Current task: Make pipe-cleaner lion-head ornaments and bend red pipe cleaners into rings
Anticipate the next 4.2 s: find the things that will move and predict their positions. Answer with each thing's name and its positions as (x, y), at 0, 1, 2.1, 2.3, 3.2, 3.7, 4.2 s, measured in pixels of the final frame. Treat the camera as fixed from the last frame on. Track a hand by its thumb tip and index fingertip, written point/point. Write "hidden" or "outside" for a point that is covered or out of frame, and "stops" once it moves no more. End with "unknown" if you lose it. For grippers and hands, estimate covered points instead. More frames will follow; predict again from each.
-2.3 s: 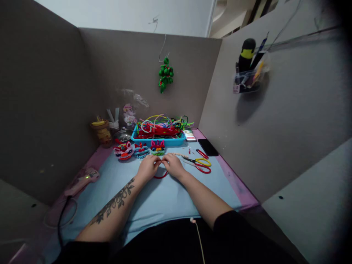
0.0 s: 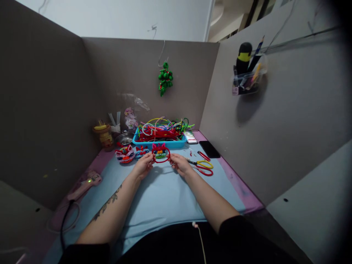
red pipe-cleaner ring: (162, 155) (165, 163) (163, 156) (161, 154) (163, 156) (160, 159) (159, 156)
left hand: (156, 155)/(154, 157) (160, 162)/(158, 166) (161, 161)/(158, 160) (160, 160)/(157, 158) (158, 157)/(156, 153) (154, 156)/(153, 153) (154, 155)/(151, 154)

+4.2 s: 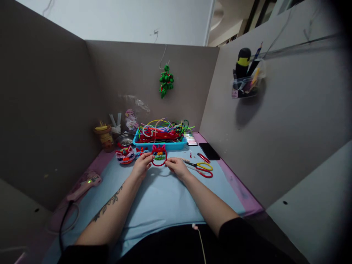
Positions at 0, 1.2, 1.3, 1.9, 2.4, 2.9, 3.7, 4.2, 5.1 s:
red pipe-cleaner ring: (159, 158) (159, 157) (158, 157) (160, 157) (159, 159) (160, 159) (161, 173) stops
long red pipe cleaner: hidden hidden hidden hidden hidden hidden (155, 133) (157, 110) (154, 152)
left hand: (154, 157)/(151, 155) (153, 155)/(150, 154) (154, 155)/(150, 154) (154, 157)/(151, 155) (154, 158)/(152, 155) (154, 157)/(152, 155) (158, 164)/(158, 163) (155, 160)/(156, 159) (154, 154)/(155, 153)
right hand: (165, 162)/(166, 166) (165, 163)/(167, 165) (164, 161)/(166, 164) (166, 162)/(169, 165) (166, 161)/(168, 165) (165, 161)/(168, 166) (154, 132)/(156, 134) (158, 104)/(158, 107) (154, 157)/(158, 159)

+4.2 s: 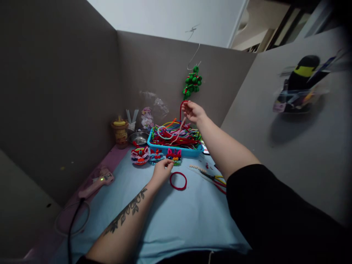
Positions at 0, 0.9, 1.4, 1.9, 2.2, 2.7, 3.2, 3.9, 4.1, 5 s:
long red pipe cleaner: (181, 111) (173, 157) (170, 160) (163, 151) (171, 163) (157, 162) (157, 164) (164, 171) stops
left hand: (173, 165)/(174, 164) (173, 159)/(173, 158) (175, 160)/(175, 162) (170, 155)/(170, 155) (175, 158)/(175, 159) (157, 148)/(158, 152) (154, 148)/(155, 151) (163, 153)/(163, 156) stops
right hand: (183, 105)/(182, 108) (174, 162)/(177, 165) unknown

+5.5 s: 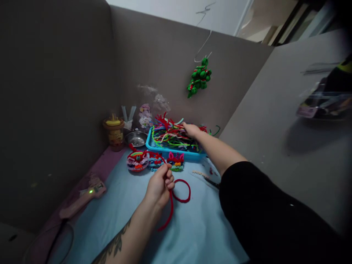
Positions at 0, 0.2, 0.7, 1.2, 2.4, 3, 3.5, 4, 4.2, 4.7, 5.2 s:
long red pipe cleaner: (169, 185) (171, 187) (168, 184) (167, 184) (166, 186) (166, 186) (172, 190) (177, 194) (180, 196) (170, 189) (162, 181)
short red pipe cleaner: hidden hidden hidden hidden (170, 127) (189, 108) (197, 173) (193, 190) (192, 190) (204, 165) hidden
left hand: (167, 165)/(170, 167) (168, 166)/(171, 168) (165, 164)/(169, 167) (166, 164)/(166, 166) (165, 164)/(166, 168) (166, 164)/(167, 168) (174, 166)/(176, 167) (187, 176)/(180, 179) (191, 179)/(184, 185) (172, 168)/(173, 170) (160, 167)/(162, 168)
right hand: (183, 134)/(182, 127) (187, 128)/(185, 123) (180, 125)/(182, 122) (190, 145)/(181, 142) (168, 128)/(169, 128) (188, 104)/(190, 108) (202, 174)/(199, 173) (194, 191)/(185, 185) (190, 193)/(186, 183) (202, 167)/(201, 167) (181, 146)/(177, 146)

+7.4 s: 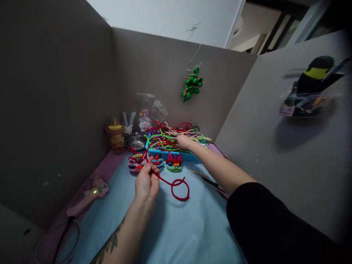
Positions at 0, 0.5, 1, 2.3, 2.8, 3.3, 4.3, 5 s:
long red pipe cleaner: (154, 172) (147, 168) (149, 168) (181, 187) (172, 184) (179, 187) stops
long red pipe cleaner: hidden hidden hidden (182, 185) (181, 185) (182, 177) (194, 189) (192, 187)
left hand: (151, 164)/(151, 158) (143, 162)/(144, 155) (144, 162)/(145, 156) (185, 175)/(185, 175) (180, 178)/(179, 169) (189, 181)/(185, 177) (191, 185)/(182, 178) (189, 183)/(181, 176)
right hand: (176, 143)/(175, 144) (155, 137)/(151, 134) (151, 140)/(149, 140) (179, 189)/(182, 191) (184, 189)/(181, 190) (186, 184)/(185, 188) (186, 185)/(186, 181) (187, 187)/(187, 183)

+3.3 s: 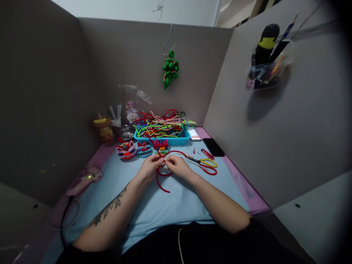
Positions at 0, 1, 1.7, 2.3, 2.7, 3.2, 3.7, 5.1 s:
long red pipe cleaner: (159, 166) (159, 167) (158, 167) (160, 168) (159, 167) (159, 165) (150, 161) (158, 162)
long red pipe cleaner: (162, 158) (172, 166) (171, 165) (172, 165) (171, 165) (169, 164) (167, 161) (170, 164)
left hand: (166, 160)/(165, 157) (168, 163)/(163, 158) (168, 162)/(163, 157) (169, 163)/(165, 161) (169, 162)/(165, 167) (167, 160)/(163, 165) (157, 153)/(154, 158) (164, 156)/(160, 161)
right hand: (166, 163)/(166, 166) (165, 163)/(166, 160) (166, 165)/(168, 162) (167, 163)/(168, 163) (167, 162)/(169, 162) (166, 164)/(167, 165) (169, 158)/(169, 153) (186, 144)/(185, 143)

